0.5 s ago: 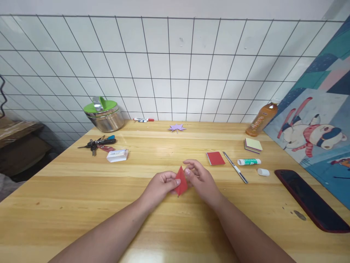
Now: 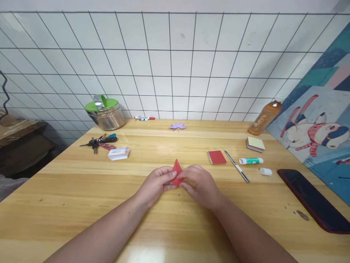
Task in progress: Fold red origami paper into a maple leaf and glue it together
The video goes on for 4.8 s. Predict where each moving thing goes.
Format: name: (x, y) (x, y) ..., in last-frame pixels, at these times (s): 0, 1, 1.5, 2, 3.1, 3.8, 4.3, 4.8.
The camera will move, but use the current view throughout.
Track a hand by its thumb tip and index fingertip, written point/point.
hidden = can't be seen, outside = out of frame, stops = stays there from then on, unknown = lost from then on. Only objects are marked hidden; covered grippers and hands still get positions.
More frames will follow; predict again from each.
red folded origami paper: (177, 174) (180, 168) (181, 170) (178, 167) (177, 172) (183, 180) (184, 185) (176, 170)
left hand: (177, 171)/(178, 173) (181, 173)/(182, 179) (180, 176)/(182, 178) (178, 172)/(178, 178) (180, 173)/(179, 176) (183, 182)/(183, 188) (186, 184)/(187, 194) (179, 171)/(181, 177)
right hand: (182, 182)/(177, 180) (184, 171)/(187, 170) (180, 175)/(182, 177) (179, 178)/(181, 173) (180, 175)/(184, 181) (183, 172)/(183, 176) (182, 174)/(185, 178) (179, 177)/(182, 182)

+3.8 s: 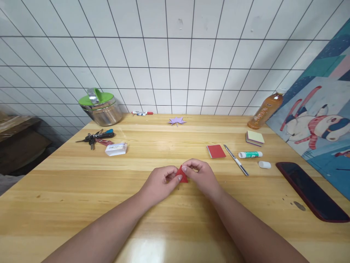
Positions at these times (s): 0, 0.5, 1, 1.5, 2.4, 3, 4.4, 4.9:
red folded origami paper: (182, 175) (183, 179) (175, 165) (179, 165) (182, 167) (180, 167) (175, 174) (176, 176)
left hand: (182, 176)/(182, 182) (185, 178)/(186, 188) (178, 166)/(180, 172) (181, 173)/(178, 184) (183, 173)/(184, 171) (178, 167)/(180, 166) (175, 175)/(178, 170) (173, 173)/(175, 166)
right hand: (182, 167)/(182, 170) (181, 168)/(185, 172) (178, 172)/(181, 176) (181, 168)/(183, 169) (184, 167)/(184, 170) (185, 174)/(182, 159) (181, 175)/(173, 161) (181, 175)/(172, 160)

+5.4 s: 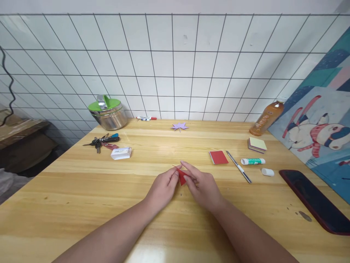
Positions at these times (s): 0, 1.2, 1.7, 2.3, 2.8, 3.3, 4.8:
red folded origami paper: (182, 177) (182, 169) (182, 170) (182, 176) (179, 177) (180, 183) (179, 170)
left hand: (180, 175)/(184, 176) (184, 174)/(186, 172) (181, 171)/(185, 173) (184, 174)/(185, 174) (180, 170)/(181, 175) (185, 181)/(177, 157) (181, 176)/(182, 176)
right hand: (187, 179)/(181, 162) (186, 176)/(185, 175) (188, 172)/(193, 173) (192, 176)/(186, 173) (183, 179)/(187, 174) (183, 176)/(183, 176) (184, 181)/(180, 176)

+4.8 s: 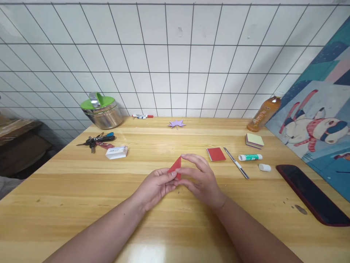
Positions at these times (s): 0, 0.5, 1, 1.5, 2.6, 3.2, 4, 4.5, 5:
red folded origami paper: (176, 168) (178, 171) (179, 166) (182, 167) (180, 166) (180, 167) (182, 169) (182, 178) (181, 179)
left hand: (178, 173)/(179, 174) (179, 177)/(179, 180) (182, 177)/(184, 176) (178, 171)/(184, 176) (180, 173)/(184, 174) (181, 173)/(184, 176) (180, 175)/(181, 179) (183, 181)/(183, 187) (181, 173)/(180, 177)
right hand: (181, 179)/(177, 174) (182, 181)/(178, 181) (182, 172)/(184, 173) (182, 173)/(184, 176) (179, 173)/(183, 174) (181, 172)/(185, 174) (181, 176)/(185, 177) (183, 175)/(181, 175) (183, 173)/(183, 170)

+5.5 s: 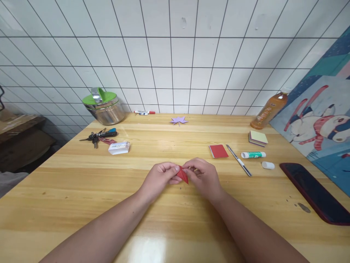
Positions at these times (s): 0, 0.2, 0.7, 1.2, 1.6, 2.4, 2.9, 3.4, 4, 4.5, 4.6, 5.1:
left hand: (182, 167)/(182, 171) (180, 167)/(181, 170) (181, 167)/(181, 171) (181, 170)/(182, 175) (185, 168)/(185, 170) (186, 172)/(184, 179) (185, 169)/(184, 169) stops

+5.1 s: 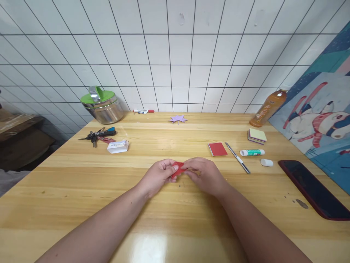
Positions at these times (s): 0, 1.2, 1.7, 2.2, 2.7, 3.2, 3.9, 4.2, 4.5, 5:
left hand: (182, 166)/(181, 168) (181, 165)/(179, 167) (182, 168)/(180, 168) (183, 167)/(179, 166) (181, 166)/(178, 167) (184, 172)/(182, 167) (182, 169)/(185, 168) (183, 168)/(184, 170) (188, 175)/(185, 171) (187, 174)/(183, 171)
right hand: (187, 170)/(180, 170) (187, 171)/(182, 160) (186, 169)/(183, 166) (185, 167)/(186, 164) (185, 168)/(185, 166) (188, 167)/(184, 166) (188, 169)/(182, 169) (187, 169)/(183, 170) stops

